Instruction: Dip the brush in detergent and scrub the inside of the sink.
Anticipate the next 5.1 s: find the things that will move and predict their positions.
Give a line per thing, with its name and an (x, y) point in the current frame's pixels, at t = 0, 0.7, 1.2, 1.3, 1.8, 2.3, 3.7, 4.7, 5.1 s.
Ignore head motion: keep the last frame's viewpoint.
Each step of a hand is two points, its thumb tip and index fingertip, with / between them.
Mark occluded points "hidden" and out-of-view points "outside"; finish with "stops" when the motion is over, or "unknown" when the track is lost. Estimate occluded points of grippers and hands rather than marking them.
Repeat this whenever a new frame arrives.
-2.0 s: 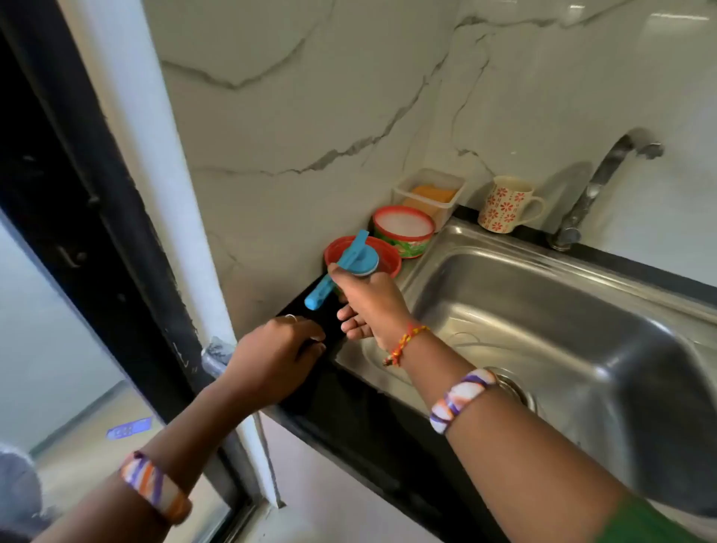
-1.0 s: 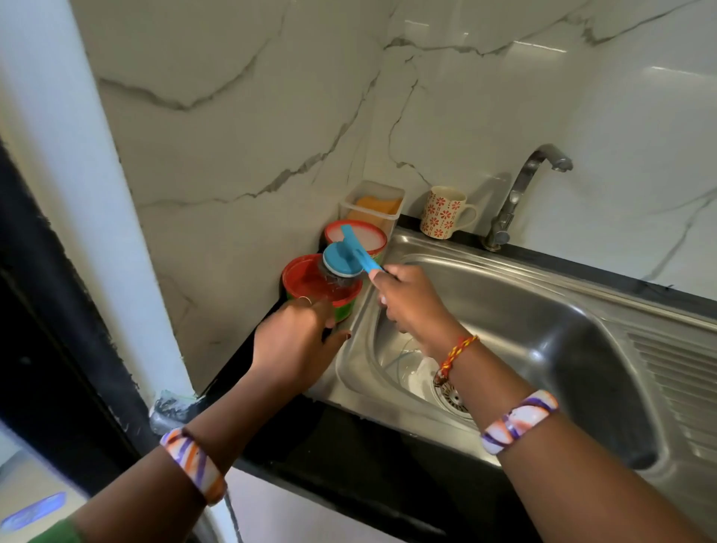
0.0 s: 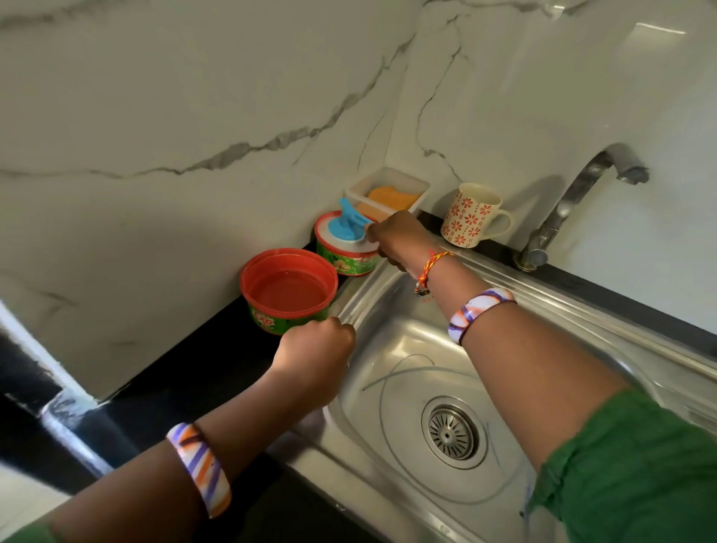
blue scrub brush: (352, 223) (366, 202) (372, 204) (381, 196) (461, 268) (457, 379) (428, 349) (388, 360) (381, 379)
left hand: (345, 348)/(342, 331) (351, 353)/(339, 332) (352, 356)/(339, 330) (352, 356)/(339, 330) (349, 351)/(346, 333) (360, 329)/(371, 307) (348, 332)/(347, 300) (346, 333)/(348, 298) (351, 329)/(349, 294)
right hand: (368, 230)/(370, 236) (388, 210)/(389, 224) (397, 210)/(396, 228) (405, 209)/(399, 224) (486, 296)/(468, 302) (469, 386)/(469, 396) (432, 369)/(433, 383) (417, 362)/(423, 381) (418, 381)/(424, 399)

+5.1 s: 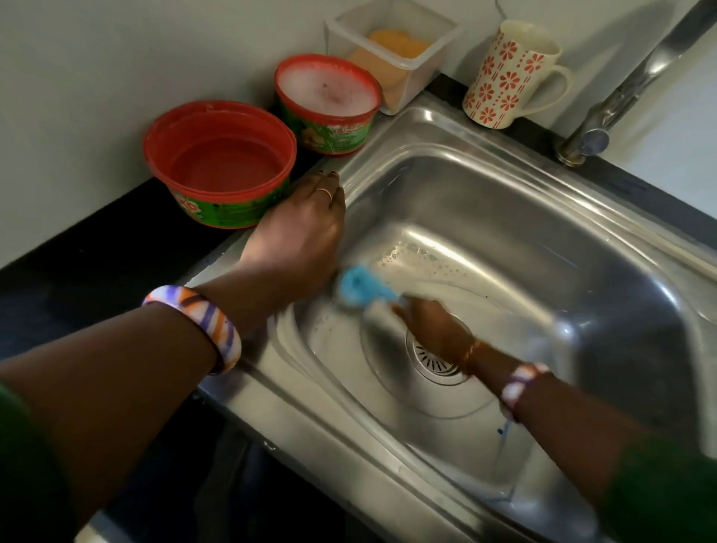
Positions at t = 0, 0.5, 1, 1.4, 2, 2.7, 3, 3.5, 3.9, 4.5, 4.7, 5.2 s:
blue scrub brush: (364, 288) (468, 274) (511, 307) (529, 302) (450, 307) (460, 256) (528, 361) (514, 327) (481, 323) (518, 411) (541, 377) (545, 440)
left hand: (322, 226)/(321, 179) (317, 227)/(317, 185) (320, 226)/(323, 185) (316, 231)/(320, 191) (334, 217)/(336, 166) (328, 221)/(333, 174) (326, 221)/(329, 178) (319, 228)/(319, 190) (327, 224)/(331, 181) (322, 220)/(322, 183) stops
right hand: (407, 293)/(411, 313) (476, 290)/(478, 312) (487, 324)/(481, 336) (510, 304)/(518, 326) (452, 333)/(461, 353) (458, 272)/(464, 285) (534, 378)/(537, 408) (520, 342)/(527, 364) (490, 333)/(499, 357) (537, 407)/(555, 442) (549, 390)/(558, 401) (543, 441)/(552, 462)

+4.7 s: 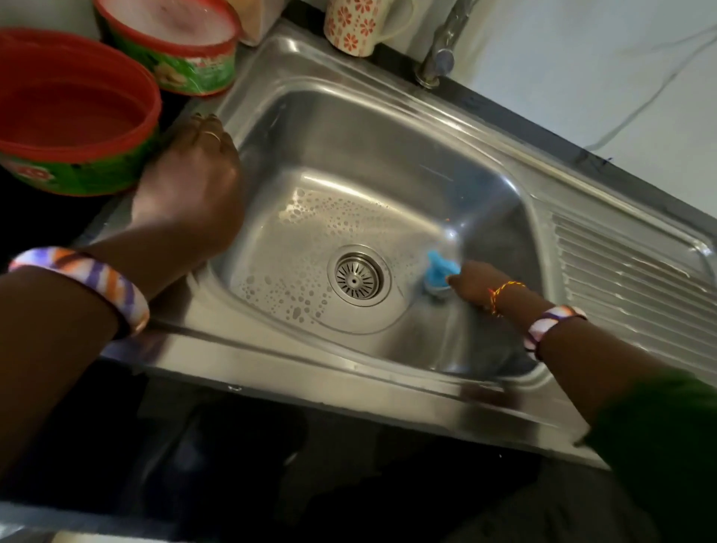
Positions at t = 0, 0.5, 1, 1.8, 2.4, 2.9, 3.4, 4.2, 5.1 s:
blue scrub brush: (441, 273) (453, 319) (444, 339) (413, 295) (340, 315) (378, 340) (406, 340) (415, 302) (444, 253)
right hand: (449, 280)/(456, 288) (452, 320)/(460, 332) (446, 325)/(454, 335) (425, 293)/(445, 315) (359, 310)/(380, 315) (363, 327)/(393, 329) (423, 337)/(443, 341) (425, 294)/(453, 306) (440, 261)/(452, 269)

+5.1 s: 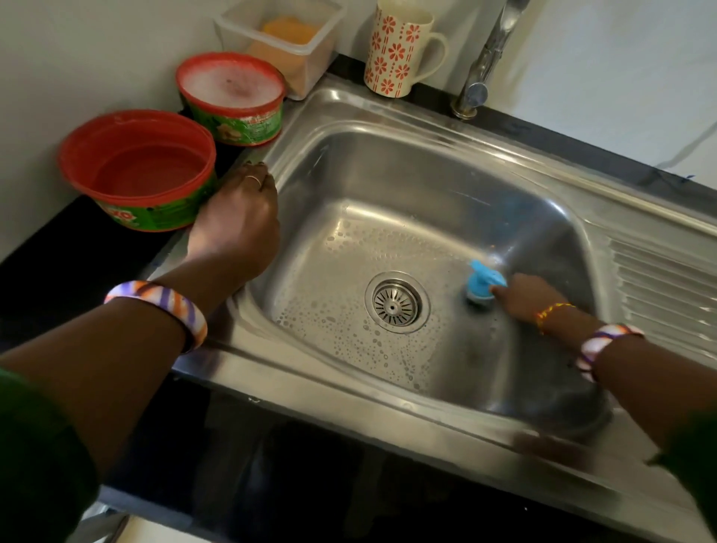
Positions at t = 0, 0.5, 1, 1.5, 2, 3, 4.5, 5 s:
blue scrub brush: (485, 281) (387, 228) (297, 317) (350, 205) (330, 244) (307, 328) (436, 232) (393, 359)
right hand: (479, 289)/(495, 298) (393, 235)/(404, 251) (330, 289)/(341, 296) (355, 216)/(370, 227) (335, 270)/(346, 280) (332, 303)/(346, 318) (440, 238)/(447, 237) (413, 367)/(451, 365)

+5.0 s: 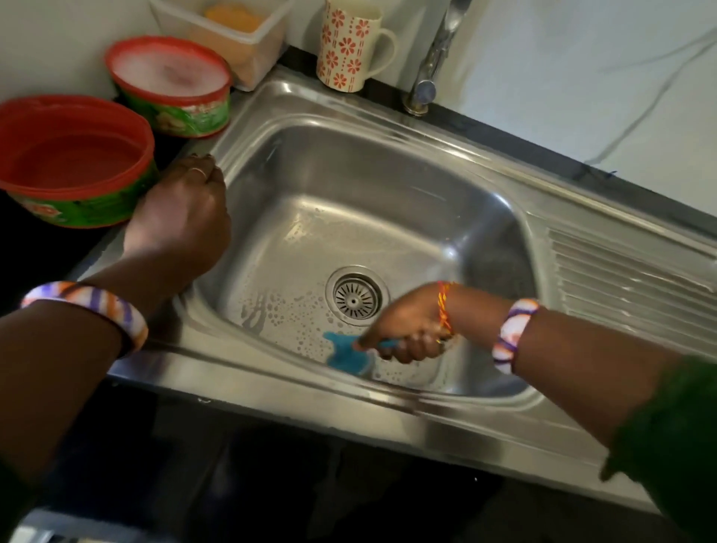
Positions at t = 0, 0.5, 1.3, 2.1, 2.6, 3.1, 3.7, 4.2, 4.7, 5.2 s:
blue scrub brush: (352, 350) (463, 331) (496, 328) (158, 13) (187, 65) (155, 1) (364, 94) (503, 304) (472, 352) (464, 314)
left hand: (207, 208)/(196, 184) (207, 209)/(200, 176) (310, 294)/(283, 266) (157, 264)/(136, 289) (148, 263)/(128, 290) (152, 272)/(132, 288) (248, 268)/(237, 261) (375, 316)/(356, 328) (350, 316)/(342, 330) (343, 333)/(339, 327)
right hand: (372, 357)/(407, 352) (472, 320)/(483, 322) (491, 314)/(524, 321) (183, 18)/(203, 51) (225, 85)/(245, 99) outside/(198, 41) (397, 97)/(384, 122) (521, 278)/(510, 289) (490, 324)/(477, 337) (463, 318)/(456, 316)

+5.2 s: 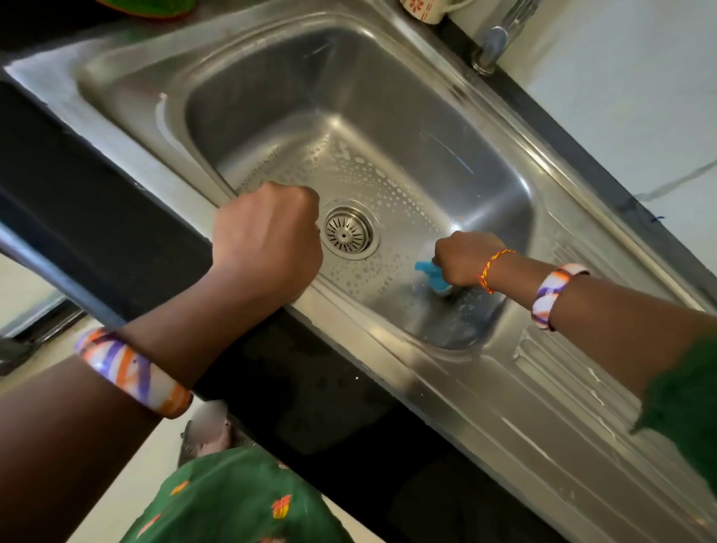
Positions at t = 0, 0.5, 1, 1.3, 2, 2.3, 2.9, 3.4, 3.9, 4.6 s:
blue scrub brush: (437, 278) (436, 280) (419, 313) (444, 307) (487, 271) (449, 307) (401, 319) (449, 243) (421, 299) (466, 253)
left hand: (301, 213)/(302, 210) (302, 210)/(304, 211) (310, 205)/(305, 207) (310, 208)/(305, 202) (302, 208)/(303, 207) (301, 208)/(302, 210) (302, 206)/(304, 208) (303, 207)/(304, 208) (339, 216)/(327, 197) (328, 210)/(320, 220)
right hand: (433, 279)/(429, 278) (443, 276)/(440, 277) (460, 285)/(440, 289) (471, 284)/(446, 291) (489, 270)/(469, 277) (487, 278)/(462, 285) (430, 317)/(418, 320) (454, 258)/(454, 256) (444, 287)/(434, 288) (469, 258)/(461, 265)

